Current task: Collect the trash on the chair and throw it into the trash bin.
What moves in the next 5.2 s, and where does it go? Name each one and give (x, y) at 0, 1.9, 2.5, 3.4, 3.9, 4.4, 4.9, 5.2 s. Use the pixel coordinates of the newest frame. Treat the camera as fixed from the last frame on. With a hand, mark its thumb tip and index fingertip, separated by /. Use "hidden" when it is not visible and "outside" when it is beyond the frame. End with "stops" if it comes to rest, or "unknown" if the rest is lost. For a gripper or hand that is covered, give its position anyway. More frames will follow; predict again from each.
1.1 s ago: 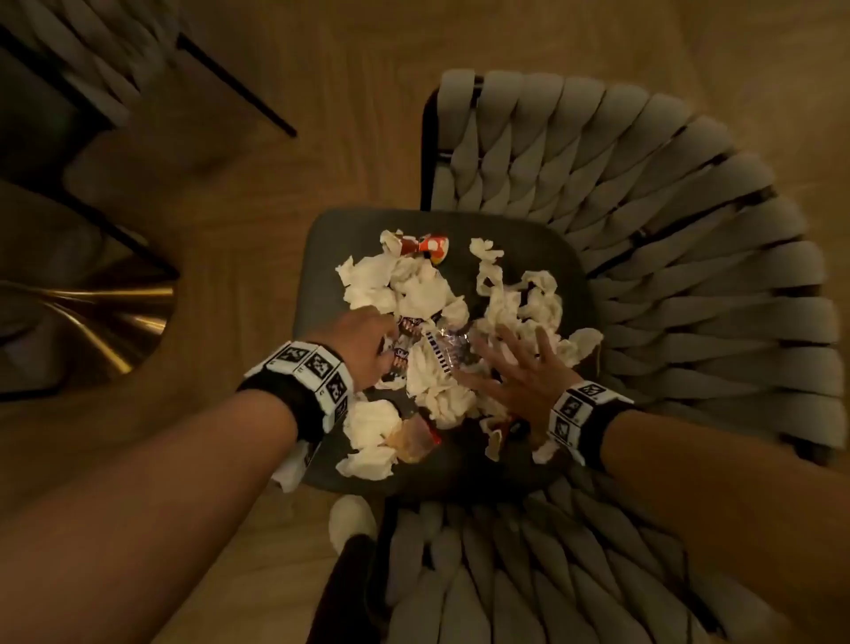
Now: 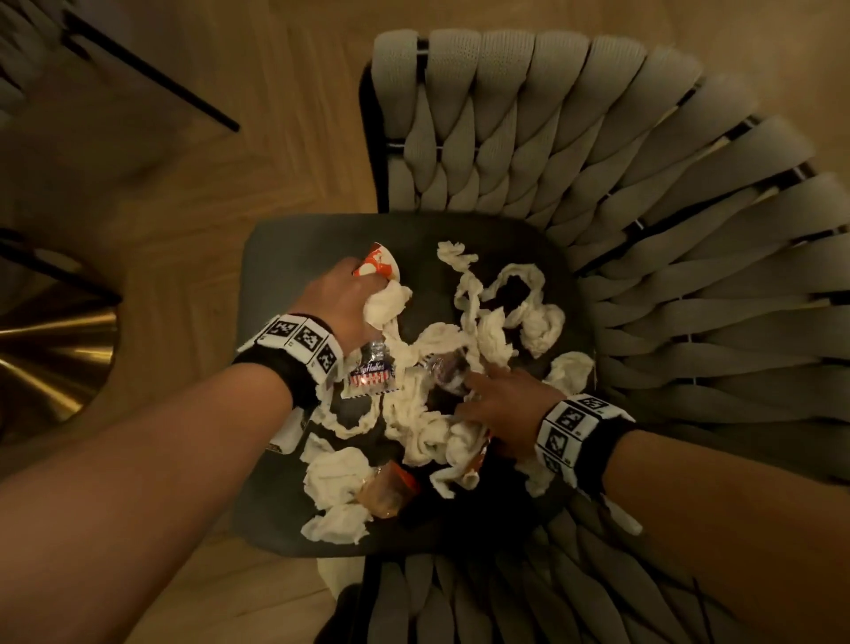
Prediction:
bunch of tissues and striped snack wrappers: (380, 312) hidden hidden outside outside outside stops
bunch of tissues with flattened paper cup: (458, 412) hidden hidden outside outside hidden hidden hidden

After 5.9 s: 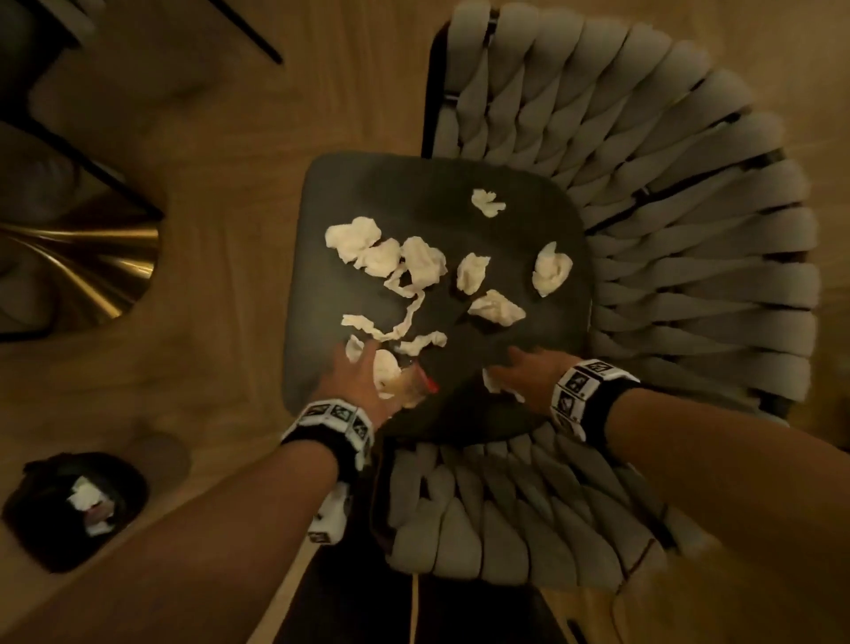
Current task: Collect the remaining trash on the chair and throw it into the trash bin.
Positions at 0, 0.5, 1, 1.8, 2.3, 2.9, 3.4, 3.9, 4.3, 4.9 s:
bunch of tissues with red-orange wrapper: (392, 376) (416, 360) (402, 255) (373, 263) (378, 300) (381, 329) (278, 363) outside outside outside
wad of crumpled white tissues: (498, 308) (488, 308) (519, 279) (484, 191) (464, 266) (415, 257) (443, 251) (69, 390) outside (90, 498)
left hand: (408, 400)/(378, 347) (409, 366)/(418, 341) (394, 262)/(398, 233) (379, 273)/(366, 240) (385, 317)/(374, 285) (379, 338)/(384, 312) (318, 390)/(308, 336) outside outside (7, 560)/outside
right hand: (525, 403)/(490, 372) (497, 339)/(486, 330) (516, 288)/(511, 268) (483, 204)/(477, 171) (459, 285)/(444, 260) (418, 282)/(400, 252) (425, 277)/(416, 252) outside outside (6, 548)/(0, 533)

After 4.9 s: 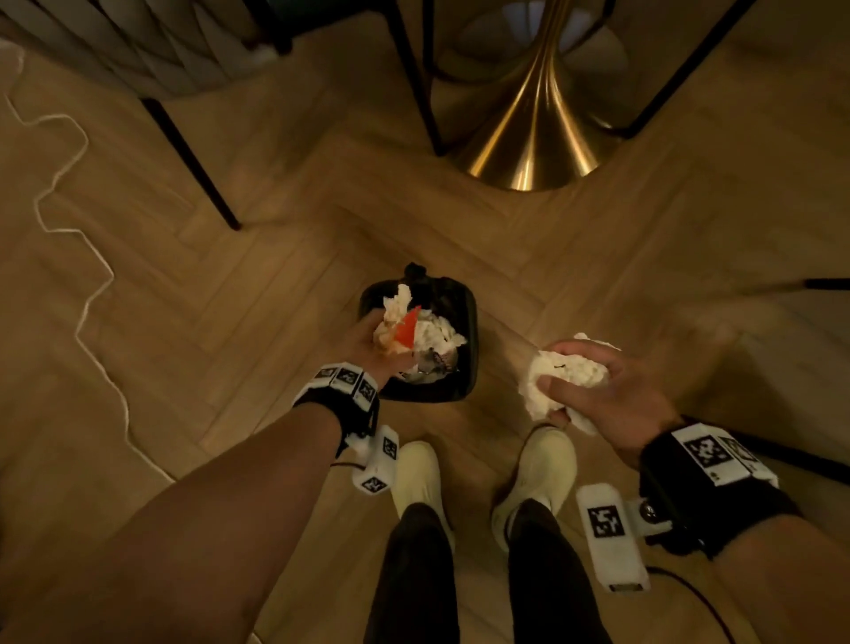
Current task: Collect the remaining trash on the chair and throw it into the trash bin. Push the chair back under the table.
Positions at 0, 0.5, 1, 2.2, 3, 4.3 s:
wad of crumpled white tissues: (562, 381) (473, 341) (416, 342) stops
left hand: (419, 360)/(388, 321) (389, 425)/(396, 411) (352, 459)/(362, 451) unknown
right hand: (543, 384)/(542, 360) (442, 346)/(443, 320) (439, 368)/(441, 337) unknown

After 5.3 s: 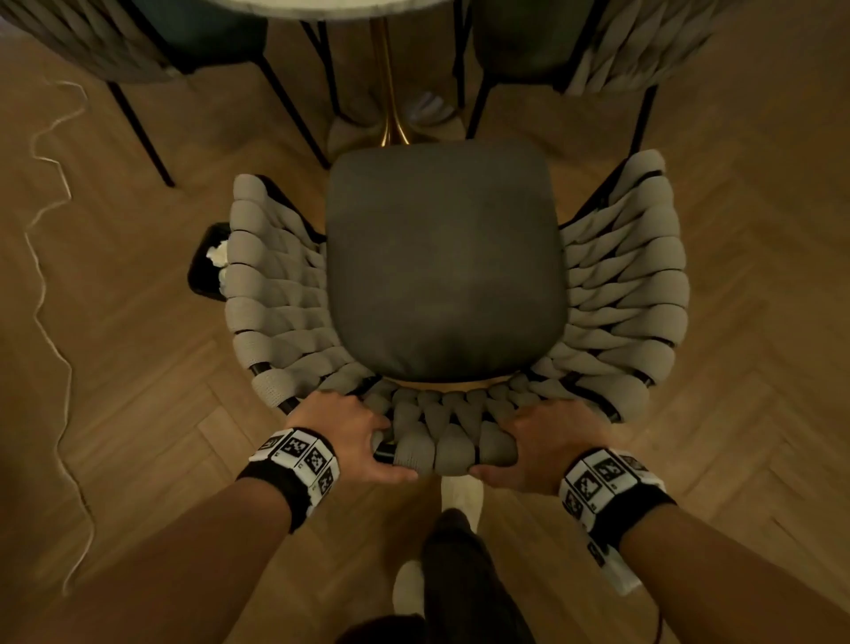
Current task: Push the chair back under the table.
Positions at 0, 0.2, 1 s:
gray woven-back chair: (452, 312) (433, 280) (385, 216)
left hand: (419, 478)/(392, 428) (397, 423)/(364, 395) (306, 309)/(292, 295)
right hand: (470, 476)/(511, 444) (446, 421)/(489, 397) (350, 307)/(400, 296)

